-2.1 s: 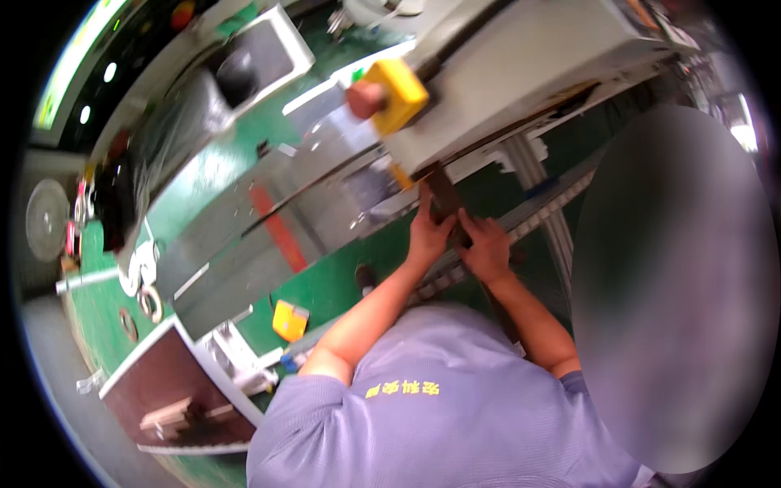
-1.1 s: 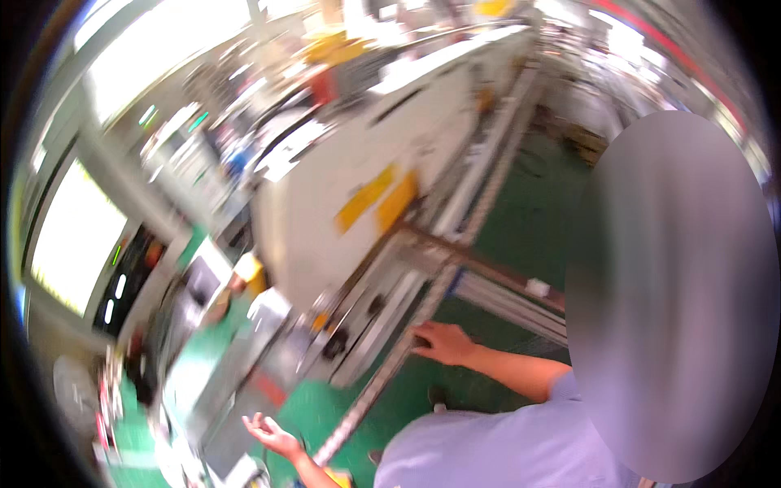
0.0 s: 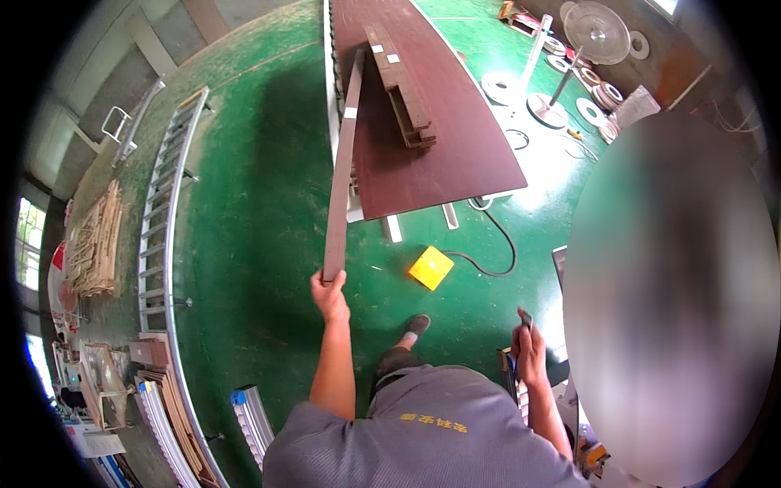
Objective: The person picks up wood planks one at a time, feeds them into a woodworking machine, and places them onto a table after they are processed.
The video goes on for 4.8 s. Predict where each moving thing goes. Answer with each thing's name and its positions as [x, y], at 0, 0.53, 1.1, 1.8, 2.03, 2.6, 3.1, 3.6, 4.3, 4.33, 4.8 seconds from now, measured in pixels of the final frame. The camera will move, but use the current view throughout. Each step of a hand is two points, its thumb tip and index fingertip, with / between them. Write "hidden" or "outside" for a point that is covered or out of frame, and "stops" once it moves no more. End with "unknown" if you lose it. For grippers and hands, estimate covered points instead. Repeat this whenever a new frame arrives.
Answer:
long brown wood plank: [344, 152] hidden hidden [573, 336] [493, 265] [515, 447] [448, 470] outside [553, 466] [555, 466] [560, 481]
small flat scraper tool: [526, 322] [502, 356] [564, 344] [557, 430] [555, 440] outside outside outside [537, 452] [537, 452] [537, 466]
left hand: [342, 270]/[327, 265] [493, 363]/[514, 387] [574, 380]/[588, 376] [484, 269]/[487, 208] [394, 178]/[407, 191] [474, 232]/[480, 246] [499, 456]/[485, 460] [502, 458]/[495, 446] [549, 446]/[570, 426] [549, 446]/[570, 426] [548, 459]/[569, 441]
right hand: [523, 328]/[518, 312] [462, 333]/[520, 337] [530, 344]/[591, 309] [594, 416]/[617, 356] outside/[609, 452] outside outside outside [528, 450]/[555, 450] [528, 450]/[556, 450] [530, 464]/[556, 464]

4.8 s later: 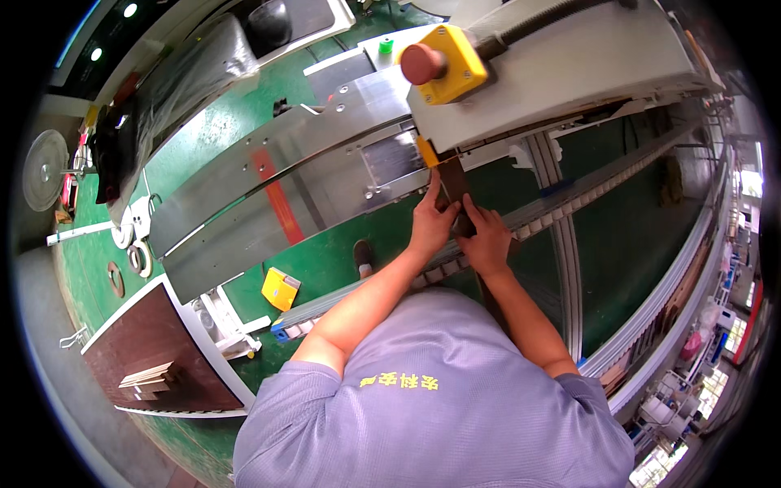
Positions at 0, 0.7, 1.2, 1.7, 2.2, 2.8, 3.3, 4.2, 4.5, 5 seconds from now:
long brown wood plank: [476, 244] [588, 222] [605, 224] hidden hidden hidden hidden hidden hidden hidden
brown wood plank with white label: [146, 403] [146, 403] [146, 403] [146, 396] [162, 400] outside outside [197, 344] [138, 380] [401, 288]
small flat scraper tool: [465, 226] [467, 247] [469, 261] [336, 300] [264, 310] [157, 436] [156, 445] [237, 352] [299, 320] [366, 281]
left hand: [456, 206]/[434, 168] [507, 158]/[505, 141] [233, 318]/[222, 326] [170, 357]/[179, 376] [231, 375]/[227, 382] [174, 460]/[159, 470] [160, 461]/[151, 471] [175, 325]/[180, 314] [133, 334]/[126, 298] [369, 237]/[378, 245]
right hand: [460, 233]/[466, 195] [534, 174]/[536, 153] [467, 274]/[458, 248] [343, 317]/[328, 293] [273, 322]/[256, 304] [168, 431]/[137, 442] [166, 444]/[134, 456] [236, 362]/[222, 343] [310, 338]/[291, 312] [479, 404]/[492, 396]

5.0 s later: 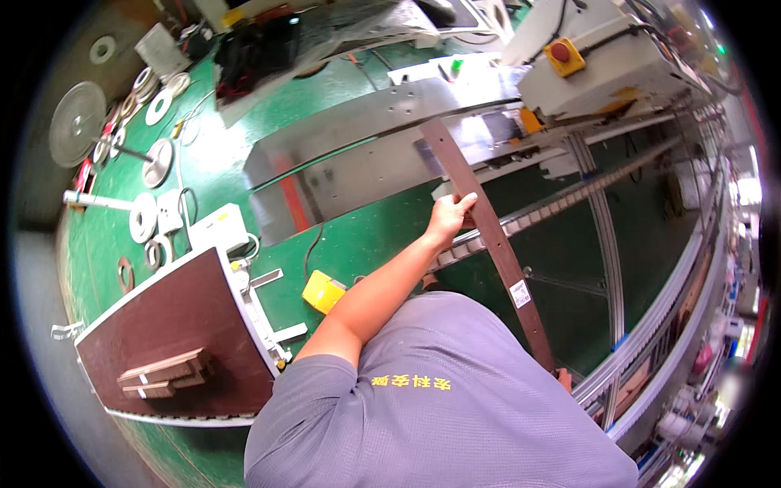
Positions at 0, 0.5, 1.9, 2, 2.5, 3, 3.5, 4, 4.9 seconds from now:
brown wood plank with white label: [494, 238] [518, 215] [591, 177] [608, 188] hidden hidden hidden hidden hidden
brown wood plank with white label: [160, 359] [160, 359] [160, 359] [160, 359] [160, 359] [174, 354] [164, 356] [199, 357] [213, 373]
short brown wood plank with white label: [148, 392] [148, 392] [148, 392] [148, 392] [148, 392] [147, 379] [143, 378] [184, 375] [184, 375]
stack of brown wood planks: [167, 372] [167, 372] [167, 372] [167, 372] [167, 372] [169, 363] [164, 365] [231, 372] [231, 372]
small flat scraper tool: [477, 219] [506, 206] [577, 206] [580, 206] [478, 231] [454, 227] [457, 223] [433, 212] [404, 220]
left hand: [469, 192]/[472, 202] [498, 172]/[497, 185] [506, 152]/[502, 147] [373, 187]/[360, 185] [214, 339]/[223, 375] [207, 333]/[213, 376] [222, 336]/[226, 374] [313, 340]/[300, 376] [294, 382]/[275, 392]
right hand: [545, 379]/[557, 369] [501, 216]/[512, 182] [589, 192]/[587, 176] [577, 208]/[573, 189] [482, 241]/[461, 225] [460, 238]/[439, 225] [457, 233]/[440, 218] [438, 223]/[418, 211] [408, 235]/[393, 218]

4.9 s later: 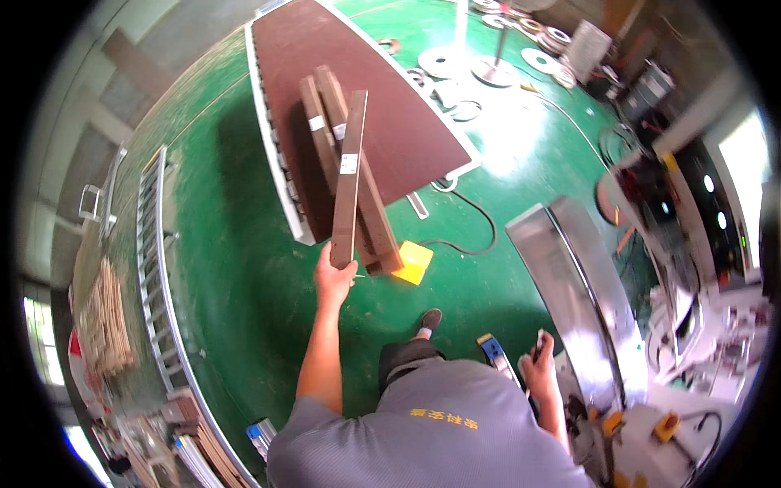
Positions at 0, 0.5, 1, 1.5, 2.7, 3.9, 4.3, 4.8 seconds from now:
brown wood plank with white label: [349, 171] [503, 288] [602, 448] [594, 464] [545, 439] outside hidden hidden
short brown wood plank with white label: [320, 132] [320, 132] [320, 132] [320, 132] [320, 132] [320, 132] [318, 135] [321, 172]
small flat scraper tool: [538, 344] [566, 365] [604, 458] outside [553, 436] hidden [534, 436] [534, 362]
left hand: [352, 262]/[334, 239] [378, 353]/[395, 306] [579, 472]/[612, 479] [585, 484]/outside [561, 421]/[582, 392] [600, 436]/[607, 431] [345, 180]/[320, 186] [309, 264]/[311, 256]
right hand: [528, 352]/[537, 334] [560, 374]/[564, 353] [594, 446]/[637, 450] [580, 479]/outside [542, 434]/[567, 435] outside [528, 441]/[543, 428] [525, 369]/[538, 348]

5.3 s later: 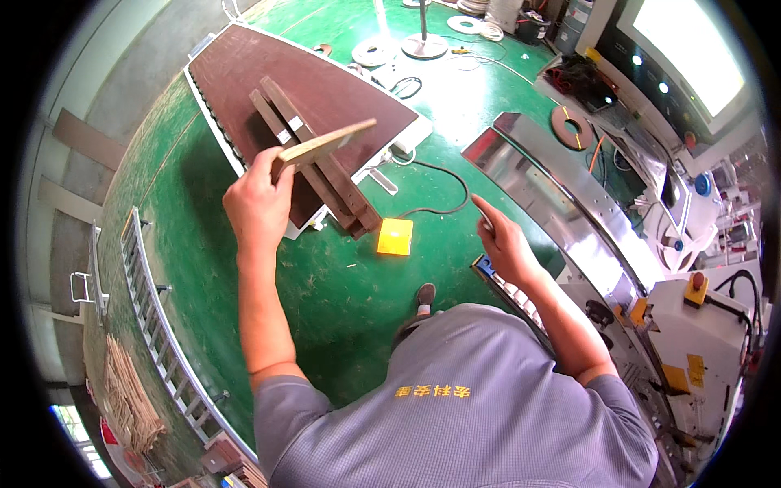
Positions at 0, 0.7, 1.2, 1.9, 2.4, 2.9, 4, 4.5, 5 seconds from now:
short brown wood plank with white label: [320, 144] [418, 155] [460, 207] [592, 296] [597, 335] [620, 327] [640, 378] [635, 419] hidden
brown wood plank with white label: [311, 146] [311, 146] [311, 146] [311, 146] [311, 146] [311, 146] [311, 146] [305, 146] [277, 157]
small flat scraper tool: [486, 221] [439, 200] [458, 259] [607, 398] [537, 403] [557, 382] hidden [568, 335] [544, 314]
left hand: [288, 168]/[278, 153] [430, 191]/[418, 173] [452, 256]/[440, 243] [490, 300]/[526, 269] [557, 352]/[572, 361] [585, 334]/[600, 296] [620, 362]/[624, 357] [364, 198]/[320, 197] [285, 216]/[276, 219]
right hand: [483, 231]/[476, 198] [431, 212]/[425, 160] [452, 273]/[443, 233] [643, 380]/[632, 371] [517, 407]/[558, 395] [544, 379]/[577, 374] [609, 394]/[627, 386] [562, 339]/[577, 321] [532, 281]/[533, 259]

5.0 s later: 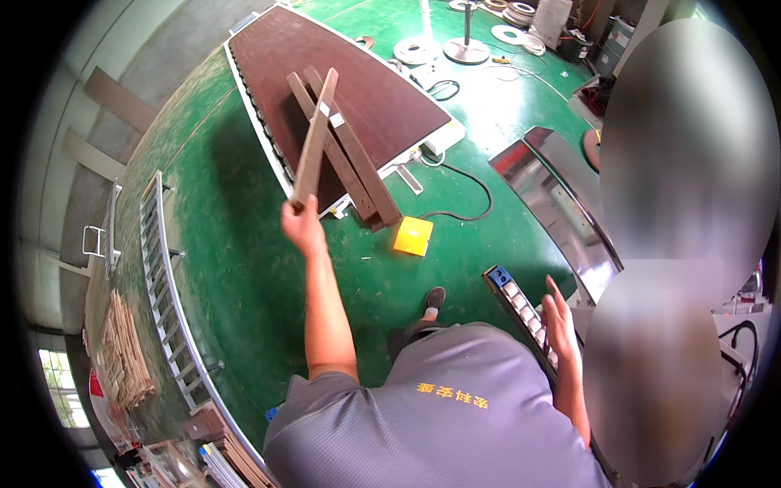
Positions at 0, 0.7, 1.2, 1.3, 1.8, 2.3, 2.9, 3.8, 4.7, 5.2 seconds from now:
brown wood plank with white label: [315, 137] [415, 193] [454, 194] [470, 201] [525, 308] [586, 362] [592, 375] [628, 428] hidden hidden
brown wood plank with white label: [330, 149] [330, 149] [330, 149] [330, 149] [330, 149] [330, 149] [330, 149] [330, 149] [325, 172] [275, 216]
small flat scraper tool: [553, 333] [461, 215] [496, 225] [538, 255] [533, 366] [525, 412] [572, 379] [602, 435] [548, 313] [428, 249]
left hand: [314, 196]/[305, 197] [458, 225]/[438, 199] [485, 261]/[480, 209] [441, 214]/[423, 165] [501, 205]/[505, 216] [587, 353]/[593, 323] [590, 364]/[603, 330] [628, 339]/[635, 329] [361, 265]/[360, 263] [284, 263]/[270, 252]
right hand: [546, 299]/[550, 278] [436, 221]/[444, 163] [477, 254]/[499, 185] [507, 268]/[537, 222] [586, 470]/[590, 466] [514, 406]/[549, 402] [561, 382]/[590, 371] [596, 434]/[614, 426] [540, 316]/[547, 294] [432, 265]/[408, 222]

